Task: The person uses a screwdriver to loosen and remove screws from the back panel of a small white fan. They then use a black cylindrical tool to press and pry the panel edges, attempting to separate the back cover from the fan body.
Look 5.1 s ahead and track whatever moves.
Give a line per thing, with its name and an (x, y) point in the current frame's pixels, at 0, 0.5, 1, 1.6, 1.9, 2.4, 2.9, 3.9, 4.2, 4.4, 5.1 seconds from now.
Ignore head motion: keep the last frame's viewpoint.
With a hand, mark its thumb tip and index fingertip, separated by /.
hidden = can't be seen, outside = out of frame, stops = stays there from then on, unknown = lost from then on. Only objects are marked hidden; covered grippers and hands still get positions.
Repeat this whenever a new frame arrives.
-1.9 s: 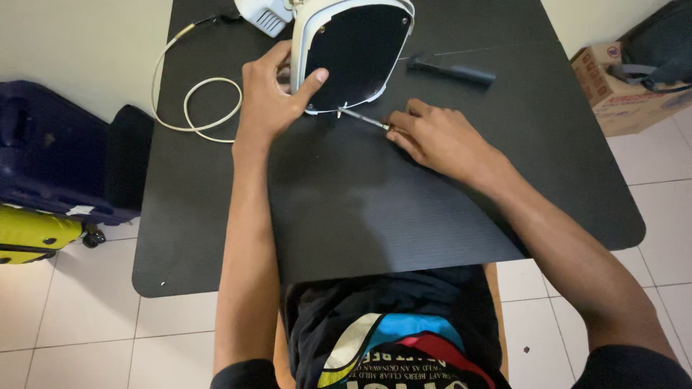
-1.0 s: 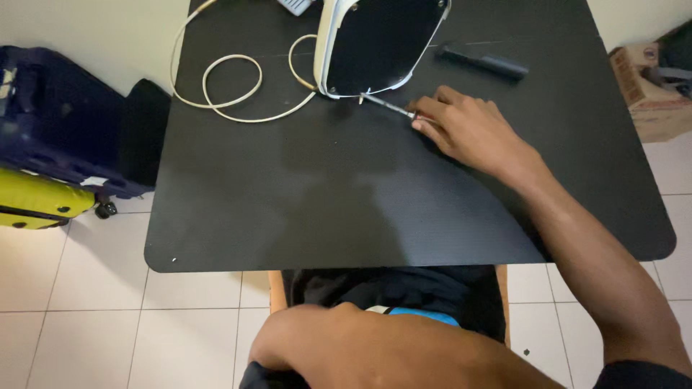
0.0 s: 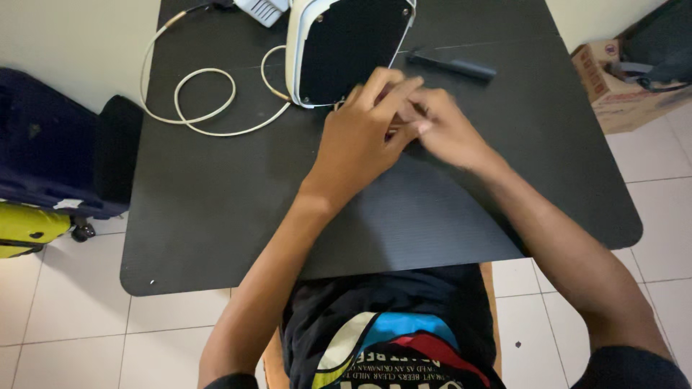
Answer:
screwdriver with American flag handle: (396, 126) (400, 124) (400, 124) (400, 124) (400, 124) (400, 124) (400, 124) (400, 124) (394, 127) (382, 124) (369, 142)
left hand: (424, 123)/(416, 85) (406, 111)/(390, 78) (385, 100)/(381, 78) (390, 99)/(384, 95) (377, 86)/(389, 67) (359, 79)/(367, 48) (360, 84)/(347, 47) (274, 37)/(279, 14) (282, 56)/(303, 52) (284, 60)/(303, 58) (288, 62)/(307, 64)
right hand: (404, 101)/(385, 110) (455, 49)/(417, 78) (423, 77)/(407, 82) (403, 102)/(434, 99) (407, 101)/(408, 96) (391, 123)/(391, 110) (390, 290)/(387, 279) (399, 147)/(407, 100) (400, 142)/(410, 118) (388, 144)/(405, 126) (373, 151)/(394, 150)

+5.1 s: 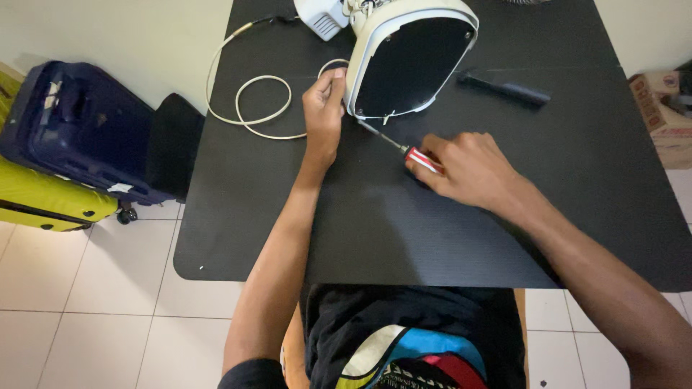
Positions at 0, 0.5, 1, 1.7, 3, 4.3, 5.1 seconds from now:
screwdriver with American flag handle: (412, 155) (418, 151) (411, 156) (395, 167) (411, 158) (415, 161) (413, 165)
left hand: (340, 73)/(356, 75) (341, 72)/(359, 78) (351, 75)/(359, 82) (352, 77)/(358, 83) (363, 84)/(361, 87) stops
right hand: (414, 164)/(435, 164) (420, 160)/(438, 163) (410, 159)/(421, 176) (394, 162)/(390, 183) (404, 166)/(416, 172) (395, 168)/(397, 147) (403, 142)/(382, 144)

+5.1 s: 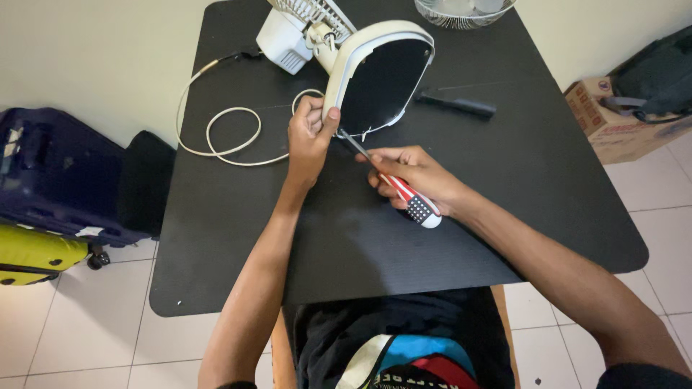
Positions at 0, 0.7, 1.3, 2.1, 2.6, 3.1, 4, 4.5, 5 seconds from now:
left hand: (336, 108)/(334, 108) (338, 109)/(339, 98) (334, 106)/(343, 100) (339, 108)/(341, 96) (339, 107)/(338, 93) (339, 108)/(339, 94) (343, 107)/(337, 92) (345, 110)/(332, 80) (340, 107)/(329, 90)
right hand: (375, 156)/(356, 160) (370, 168)/(354, 162) (369, 156)/(346, 154) (378, 188)/(358, 168) (393, 179)/(390, 148) (392, 177)/(386, 149) (391, 178)/(384, 152) (387, 177)/(378, 153) (373, 179)/(360, 158)

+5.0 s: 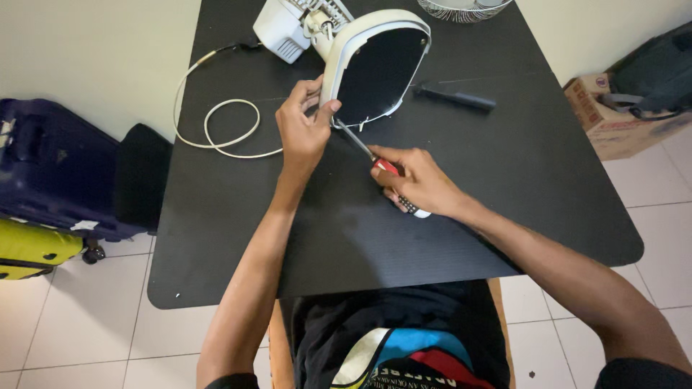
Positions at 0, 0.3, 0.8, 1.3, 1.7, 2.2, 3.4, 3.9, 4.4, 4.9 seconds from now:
screwdriver with American flag handle: (382, 165) (379, 171) (384, 166) (423, 143) (422, 145) (407, 119) stops
black cylindrical brush tool: (455, 96) (455, 96) (455, 96) (455, 96) (455, 96) (457, 96) (424, 79) (403, 97) (420, 75) (408, 92)
left hand: (339, 99)/(328, 82) (336, 98)/(324, 86) (334, 98)/(323, 82) (345, 105)/(324, 80) (345, 104)/(326, 77) (345, 103)/(326, 78) (343, 103)/(334, 52) (349, 94)/(325, 45) (349, 93)/(331, 55) (345, 90)/(330, 57)
right hand: (371, 171)/(359, 150) (376, 164)/(358, 155) (376, 158)/(359, 148) (404, 157)/(400, 136) (408, 164)/(407, 143) (456, 109)/(463, 87) (428, 88)/(410, 86) (400, 116)/(408, 91) (409, 105)/(424, 80) (403, 113)/(407, 89)

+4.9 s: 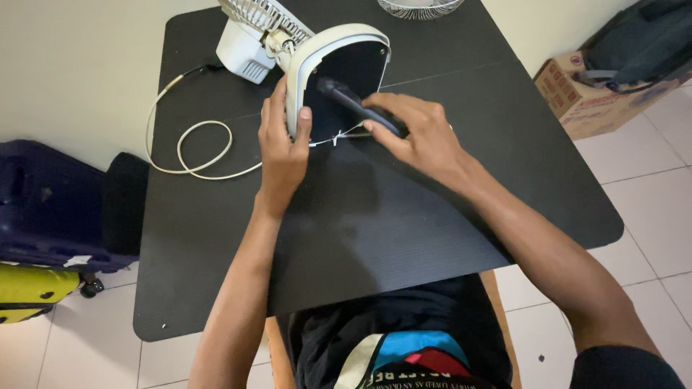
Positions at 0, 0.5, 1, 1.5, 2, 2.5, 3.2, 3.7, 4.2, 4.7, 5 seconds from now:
black cylindrical brush tool: (361, 106) (365, 87) (358, 104) (359, 100) (347, 124) (357, 101) (363, 106) (363, 99) (358, 100) (352, 104) (345, 108)
left hand: (306, 107)/(289, 76) (303, 106)/(288, 77) (302, 107)/(287, 77) (284, 104)/(287, 80) (291, 105)/(287, 81) (293, 105)/(290, 81) (294, 105)/(288, 80) (293, 106)/(287, 81) (292, 105)/(288, 80) (290, 105)/(289, 81) (278, 103)/(278, 75)
right hand: (368, 123)/(368, 99) (381, 109)/(376, 92) (372, 125)/(365, 93) (370, 126)/(361, 94) (361, 140)/(351, 110) (377, 122)/(374, 94) (370, 121)/(369, 94) (372, 122)/(368, 101) (369, 124)/(360, 109) (367, 133)/(353, 124) (364, 138)/(351, 130)

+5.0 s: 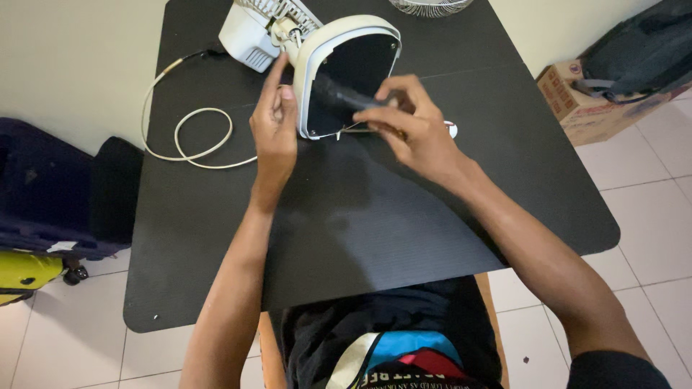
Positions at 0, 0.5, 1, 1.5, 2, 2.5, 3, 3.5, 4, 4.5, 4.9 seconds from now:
black cylindrical brush tool: (358, 100) (356, 116) (366, 117) (367, 117) (379, 100) (373, 113) (360, 121) (400, 77) outside (411, 8) (405, 33)
small white desk fan: (336, 70) (336, 70) (336, 70) (336, 70) (336, 70) (336, 70) (336, 70) (332, 71) (329, 73) (336, 73) (334, 86)
left hand: (286, 92)/(287, 63) (279, 86)/(284, 103) (311, 111)/(311, 113) (300, 104)/(299, 104) (293, 99)/(287, 81) (303, 103)/(301, 89) (304, 97)/(281, 62) (308, 101)/(291, 61) (315, 109)/(291, 57) (321, 109)/(297, 46) (325, 107)/(298, 49)
right hand: (372, 132)/(360, 124) (365, 142)/(356, 134) (393, 106)/(372, 109) (369, 140)/(365, 131) (378, 132)/(373, 122) (370, 137)/(368, 132) (363, 143)/(360, 115) (406, 95)/(419, 69) outside outside (381, 27)/(406, 11)

